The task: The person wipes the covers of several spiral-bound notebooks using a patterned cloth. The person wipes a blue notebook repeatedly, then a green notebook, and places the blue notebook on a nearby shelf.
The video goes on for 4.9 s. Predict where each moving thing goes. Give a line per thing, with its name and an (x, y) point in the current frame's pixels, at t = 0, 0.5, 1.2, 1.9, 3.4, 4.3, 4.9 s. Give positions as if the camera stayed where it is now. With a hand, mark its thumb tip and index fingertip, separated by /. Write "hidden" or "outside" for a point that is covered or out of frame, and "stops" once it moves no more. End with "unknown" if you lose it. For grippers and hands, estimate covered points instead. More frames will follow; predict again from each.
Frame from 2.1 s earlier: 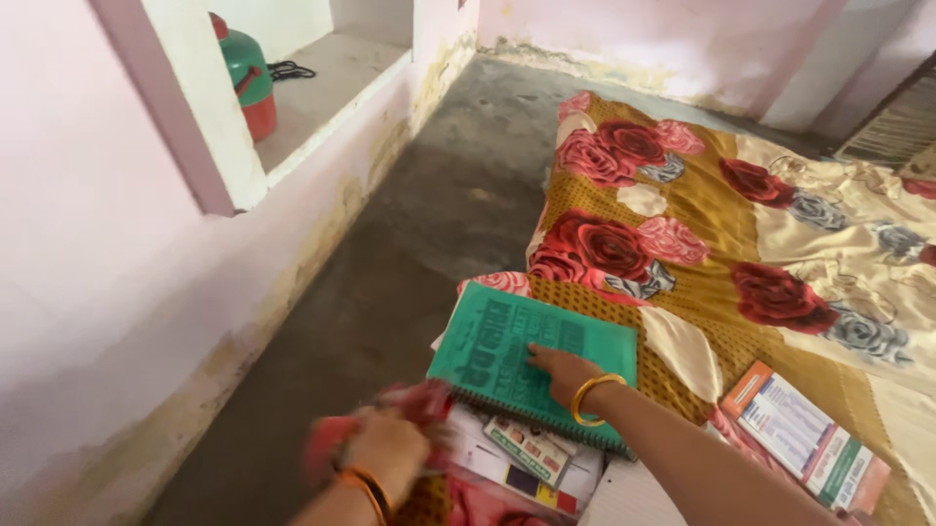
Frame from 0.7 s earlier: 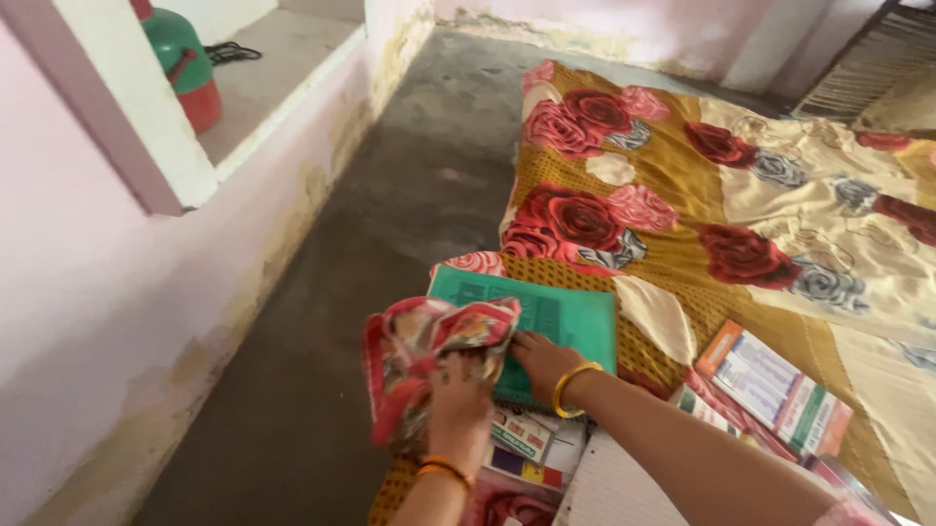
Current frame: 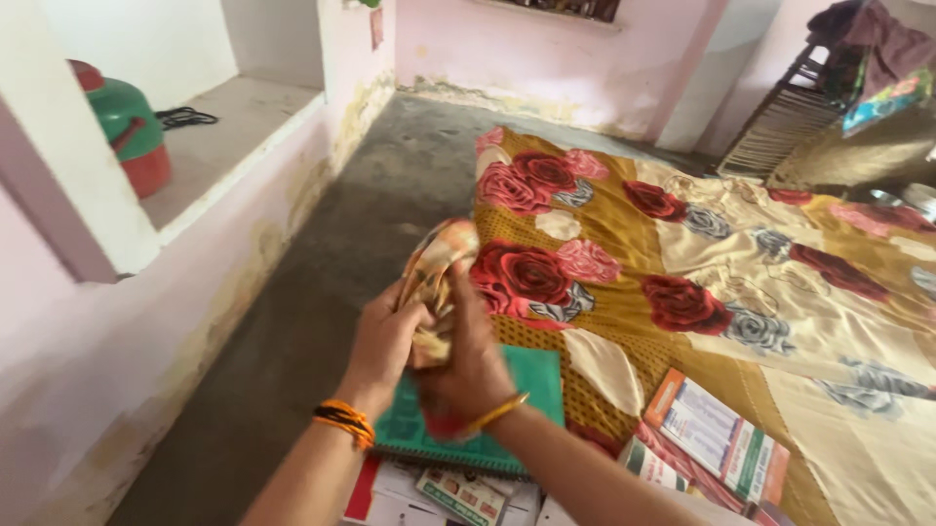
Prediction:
red and cream patterned cloth: (439, 307) (465, 368) (345, 352) (289, 256) (227, 427) (422, 407) (499, 349)
left hand: (428, 301)/(436, 282) (454, 403)/(442, 353) (461, 408)/(433, 381) (363, 359)/(343, 351) (106, 452)/(100, 443) (379, 430)/(381, 407) (374, 430)/(392, 397)
right hand: (411, 371)/(463, 269) (479, 415)/(475, 353) (382, 360)/(351, 321) (322, 221)/(307, 195) (320, 410)/(316, 397) (430, 439)/(403, 385) (501, 357)/(485, 312)

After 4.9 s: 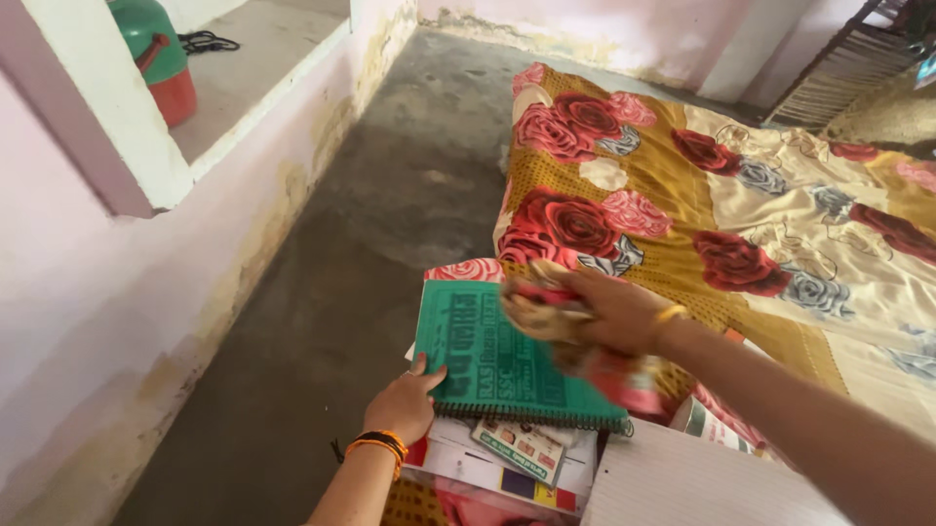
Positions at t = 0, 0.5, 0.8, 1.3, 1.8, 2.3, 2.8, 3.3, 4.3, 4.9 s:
red and cream patterned cloth: (570, 327) (460, 470) (495, 363) (607, 333) (683, 301) (671, 272) (653, 331) outside outside outside
green spiral-bound notebook: (518, 352) (518, 352) (518, 352) (518, 352) (514, 346) (557, 218) (542, 328) (546, 369) stops
left hand: (428, 400)/(445, 368) (404, 383)/(409, 354) (417, 385)/(416, 356) (581, 422)/(565, 357) (603, 382)/(604, 371) (541, 135)/(528, 149) (506, 289)/(468, 260) (643, 450)/(624, 413) (10, 524)/outside outside/(193, 497)
right hand: (574, 336)/(556, 286) (479, 504)/(434, 472) (512, 400)/(485, 336) (619, 333)/(633, 285) (693, 302)/(719, 250) (685, 277)/(718, 225) (670, 336)/(691, 278) (665, 504)/(650, 459) outside (142, 442)/(159, 415)

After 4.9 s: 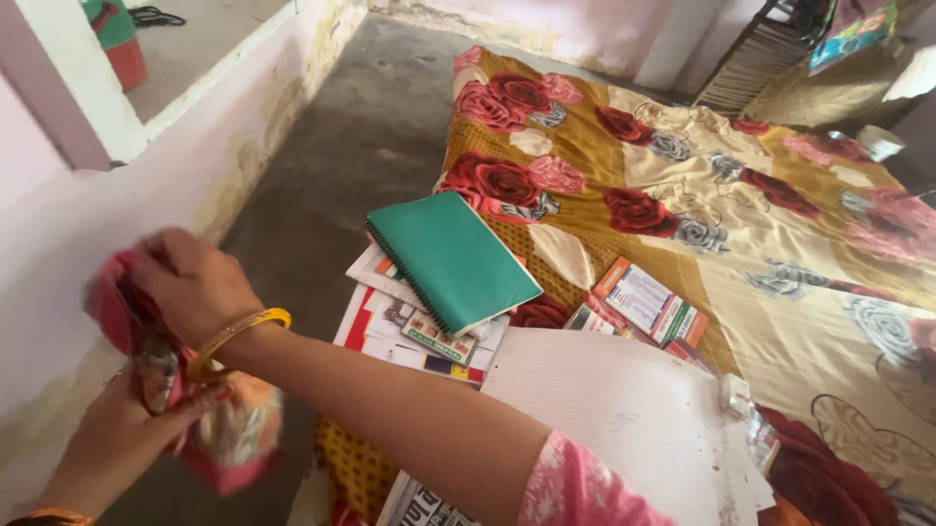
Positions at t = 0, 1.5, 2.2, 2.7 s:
red and cream patterned cloth: (190, 387) (158, 374) (182, 283) (184, 351)
left hand: (200, 390)/(172, 362) (50, 347)/(69, 336) (197, 200)/(108, 136) (130, 338)/(141, 328)
right hand: (140, 265)/(148, 260) (248, 322)/(246, 296) (185, 228)/(172, 226) (255, 391)/(252, 336)

